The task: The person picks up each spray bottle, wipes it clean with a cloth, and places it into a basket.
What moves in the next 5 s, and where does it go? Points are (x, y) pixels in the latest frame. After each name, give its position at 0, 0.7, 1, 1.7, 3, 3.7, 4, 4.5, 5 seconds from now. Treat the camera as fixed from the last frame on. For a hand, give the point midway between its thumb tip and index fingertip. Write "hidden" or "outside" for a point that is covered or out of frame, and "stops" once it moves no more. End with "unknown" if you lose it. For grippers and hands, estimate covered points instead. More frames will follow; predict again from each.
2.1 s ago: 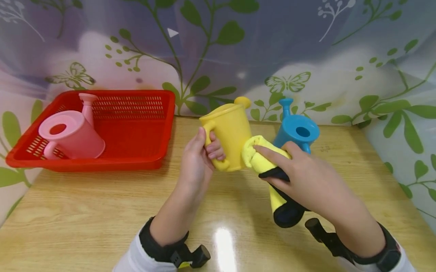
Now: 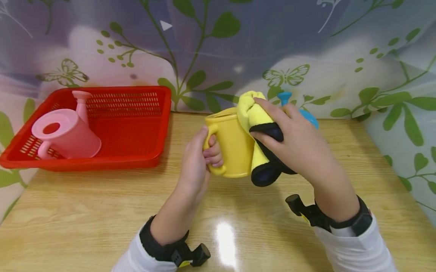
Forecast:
yellow watering can: (233, 144) (232, 144) (228, 139) (215, 130) (222, 133) (238, 144) (242, 149) (239, 149) (238, 148)
yellow and black cloth: (263, 138) (265, 148) (265, 153) (266, 163) (279, 170) (284, 147) (286, 141) (283, 144) (283, 146)
left hand: (209, 136) (208, 137) (202, 134) (188, 128) (195, 129) (212, 137) (217, 140) (215, 140) (213, 140)
right hand: (252, 119) (257, 135) (255, 142) (251, 154) (263, 159) (273, 133) (276, 127) (274, 130) (273, 131)

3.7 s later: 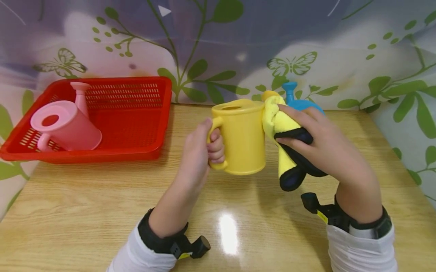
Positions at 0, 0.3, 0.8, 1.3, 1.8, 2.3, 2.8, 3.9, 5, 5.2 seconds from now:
yellow watering can: (241, 138) (245, 142) (241, 142) (241, 141) (241, 139) (232, 130) (224, 125) (236, 133) (244, 140) (241, 136)
yellow and black cloth: (289, 140) (291, 134) (288, 137) (288, 140) (289, 142) (285, 154) (287, 169) (291, 159) (292, 138) (291, 143)
left hand: (213, 130) (219, 133) (216, 133) (214, 133) (212, 132) (201, 127) (193, 124) (203, 129) (211, 132) (206, 129)
right hand: (278, 126) (281, 119) (278, 122) (277, 124) (278, 127) (269, 142) (267, 155) (273, 145) (281, 121) (276, 127)

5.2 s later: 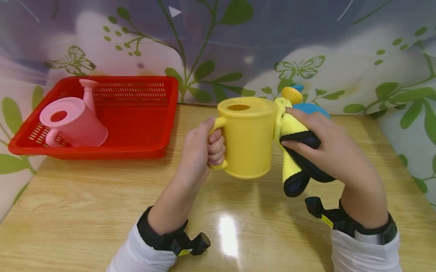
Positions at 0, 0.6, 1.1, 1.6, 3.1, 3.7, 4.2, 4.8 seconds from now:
yellow watering can: (247, 138) (233, 126) (240, 129) (243, 131) (248, 134) (241, 128) (247, 135) (245, 135)
yellow and black cloth: (297, 146) (291, 166) (295, 162) (292, 150) (294, 144) (293, 156) (292, 136) (310, 125)
left hand: (213, 130) (198, 124) (205, 126) (210, 128) (212, 130) (204, 127) (213, 130) (219, 133)
right hand: (283, 129) (273, 152) (277, 148) (277, 135) (282, 129) (277, 142) (282, 123) (303, 110)

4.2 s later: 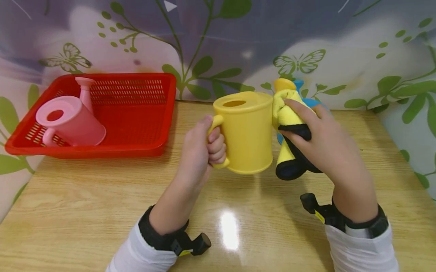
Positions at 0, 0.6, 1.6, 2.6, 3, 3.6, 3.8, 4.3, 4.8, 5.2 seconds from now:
yellow watering can: (245, 133) (243, 133) (232, 124) (235, 135) (230, 133) (221, 131) (215, 137) (231, 148) (217, 135) (231, 137)
yellow and black cloth: (292, 133) (310, 122) (316, 121) (296, 143) (278, 147) (250, 137) (237, 134) (225, 132) (252, 140) (283, 152)
left hand: (211, 128) (217, 131) (233, 147) (241, 160) (240, 158) (246, 161) (249, 165) (250, 170) (247, 167) (243, 166)
right hand: (281, 120) (303, 106) (310, 104) (286, 140) (270, 150) (255, 136) (240, 136) (219, 134) (243, 144) (271, 156)

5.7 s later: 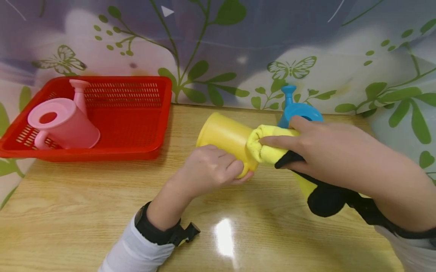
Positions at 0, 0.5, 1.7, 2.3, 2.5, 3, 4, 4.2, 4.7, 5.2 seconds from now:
yellow watering can: (228, 140) (227, 142) (234, 151) (231, 143) (231, 142) (231, 143) (241, 157) (243, 157) (241, 154) (238, 146)
yellow and black cloth: (281, 155) (264, 142) (244, 137) (288, 150) (296, 154) (291, 148) (249, 126) (248, 125) (262, 128) (292, 141)
left hand: (238, 168) (240, 170) (246, 178) (237, 170) (237, 171) (239, 172) (252, 183) (253, 185) (249, 182) (242, 175)
right hand: (270, 157) (249, 143) (228, 131) (268, 149) (276, 151) (270, 146) (227, 119) (225, 117) (239, 122) (263, 132)

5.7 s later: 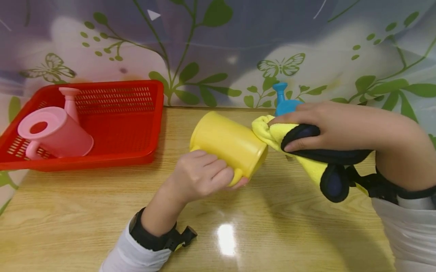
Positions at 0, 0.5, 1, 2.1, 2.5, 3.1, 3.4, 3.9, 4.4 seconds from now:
yellow watering can: (228, 144) (228, 145) (231, 147) (233, 151) (230, 148) (230, 147) (230, 147) (235, 150) (243, 156)
yellow and black cloth: (303, 147) (292, 142) (273, 132) (263, 125) (293, 141) (301, 145) (297, 141) (277, 127) (263, 119)
left hand: (233, 172) (234, 174) (237, 177) (238, 182) (234, 177) (235, 179) (234, 179) (238, 183) (243, 190)
right hand: (274, 137) (264, 132) (246, 124) (237, 119) (263, 132) (273, 134) (267, 131) (247, 121) (235, 115)

